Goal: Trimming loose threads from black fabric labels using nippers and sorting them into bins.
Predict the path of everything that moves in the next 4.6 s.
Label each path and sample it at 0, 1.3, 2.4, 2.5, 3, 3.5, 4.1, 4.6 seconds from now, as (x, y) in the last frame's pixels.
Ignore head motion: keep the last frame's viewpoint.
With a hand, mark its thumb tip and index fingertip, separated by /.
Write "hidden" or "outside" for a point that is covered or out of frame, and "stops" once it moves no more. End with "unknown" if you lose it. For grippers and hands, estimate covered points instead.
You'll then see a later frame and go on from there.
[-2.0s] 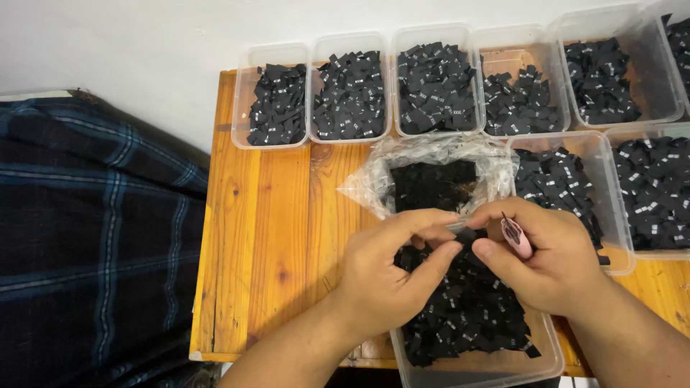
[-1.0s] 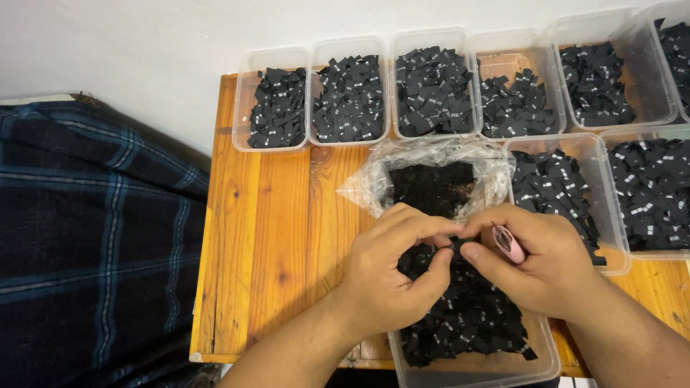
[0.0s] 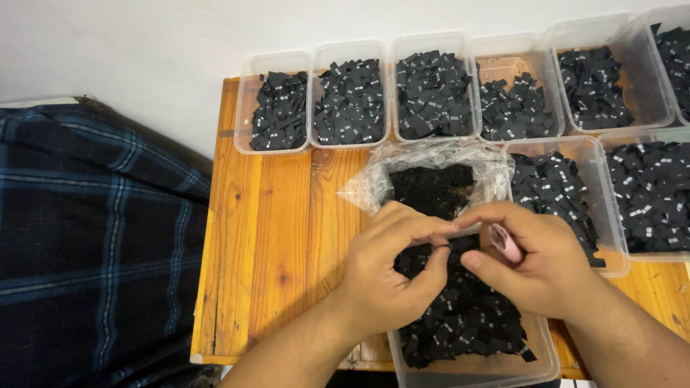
right hand: (465, 256)/(459, 225) (459, 251)/(469, 248) (463, 247)/(468, 247) (464, 247)/(468, 247) (463, 247)/(466, 247) (465, 247)/(467, 247) (469, 244)/(471, 246) (464, 250)/(460, 231)

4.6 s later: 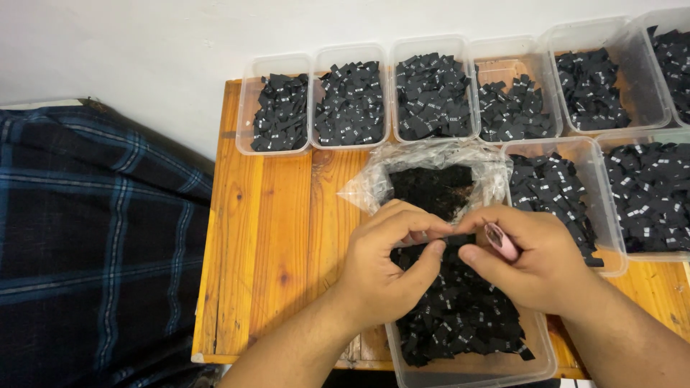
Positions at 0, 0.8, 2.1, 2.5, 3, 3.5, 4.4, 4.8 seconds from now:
pink thread nippers: (500, 240) (515, 234) (500, 241) (501, 242) (507, 239) (509, 246) (505, 241) (477, 239)
small black fabric label: (453, 239) (451, 235) (454, 235) (456, 235) (458, 238) (460, 250) (448, 236) (436, 227)
left hand: (441, 242)/(452, 231) (437, 237)/(447, 228) (438, 235)/(446, 225) (447, 237)/(455, 229) (453, 242)/(458, 233) (455, 250)/(457, 247) (443, 239)/(452, 231) (430, 227)/(439, 224)
right hand: (464, 250)/(459, 231) (475, 237)/(475, 234) (461, 245)/(463, 238) (460, 246)/(463, 237) (467, 243)/(468, 237) (468, 254)/(468, 250) (470, 247)/(461, 233) (471, 250)/(447, 228)

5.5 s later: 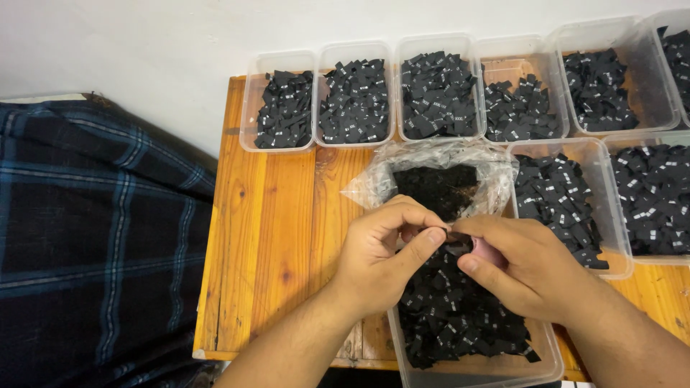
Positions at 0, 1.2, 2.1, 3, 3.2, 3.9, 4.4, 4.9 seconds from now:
right hand: (464, 259)/(452, 235) (465, 254)/(455, 245) (472, 245)/(459, 229) (465, 249)/(455, 234) stops

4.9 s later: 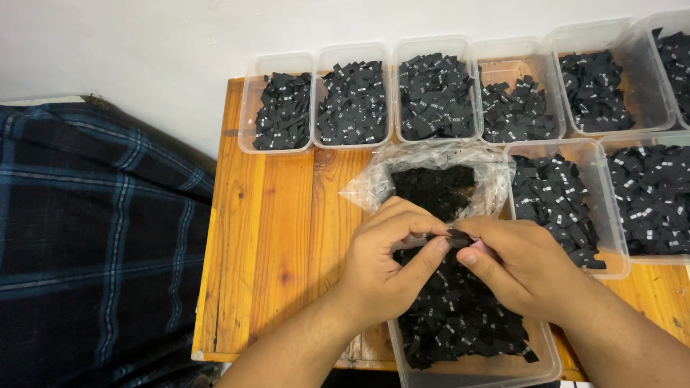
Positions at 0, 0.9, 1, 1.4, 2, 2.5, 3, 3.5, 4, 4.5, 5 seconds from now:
small black fabric label: (446, 237) (448, 231) (445, 229) (440, 221) (440, 223) (442, 226) (443, 229) (443, 227) (445, 231) stops
left hand: (445, 238)/(448, 236) (441, 231)/(448, 231) (439, 229)/(445, 226) (433, 226)/(436, 215) (435, 227)/(438, 220) (437, 229)/(442, 226) (439, 231)/(440, 230) (438, 230)/(441, 230) (441, 234)/(444, 236) stops
right hand: (463, 252)/(450, 242) (475, 244)/(458, 231) (473, 244)/(457, 231) (465, 244)/(456, 234) (463, 243)/(453, 233) stops

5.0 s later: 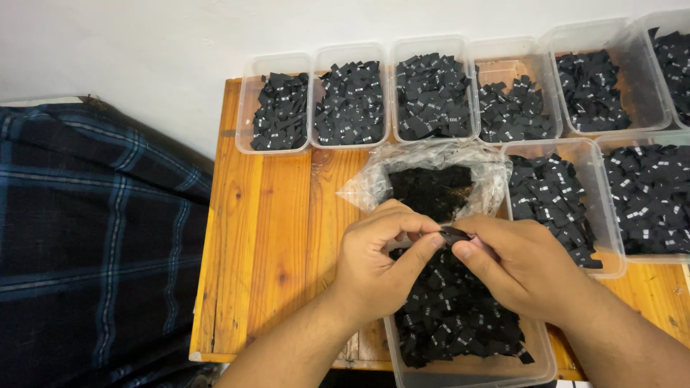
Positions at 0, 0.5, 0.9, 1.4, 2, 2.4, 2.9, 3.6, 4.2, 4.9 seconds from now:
left hand: (439, 233)/(442, 238) (440, 237)/(440, 239) (441, 234)/(442, 241) (440, 234)/(441, 241) (440, 234)/(441, 241) (440, 234)/(441, 240) (437, 230)/(439, 230) (435, 229)/(439, 226) (439, 230)/(443, 230) (436, 230)/(444, 218)
right hand: (461, 247)/(447, 238) (459, 249)/(445, 238) (458, 249)/(450, 244) (460, 246)/(463, 258) (460, 249)/(458, 249) (460, 248)/(461, 251) (463, 248)/(457, 249) (462, 250)/(458, 250) (460, 248)/(460, 252) (465, 236)/(454, 230)

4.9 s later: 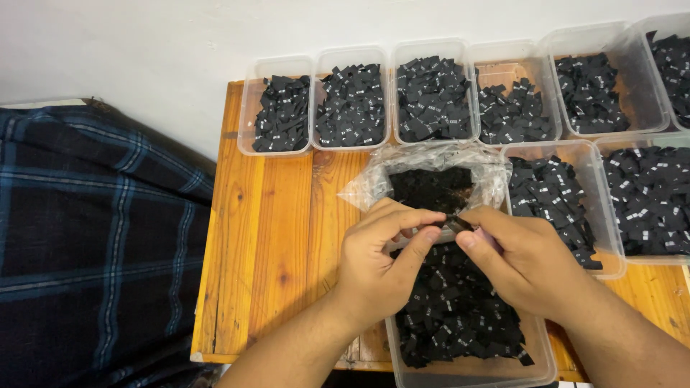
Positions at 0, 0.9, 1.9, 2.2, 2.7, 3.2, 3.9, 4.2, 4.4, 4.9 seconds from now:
small black fabric label: (441, 224) (443, 229) (445, 236) stops
left hand: (436, 230)/(444, 218) (442, 233)/(443, 227) (445, 237)/(443, 240) stops
right hand: (466, 237)/(455, 230) (461, 246)/(450, 237) (463, 247)/(449, 245) (462, 248)/(447, 243) (461, 247)/(448, 246) (461, 249)/(453, 251) (462, 246)/(461, 256) (462, 250)/(451, 248) (461, 250)/(449, 250) (462, 247)/(464, 259)

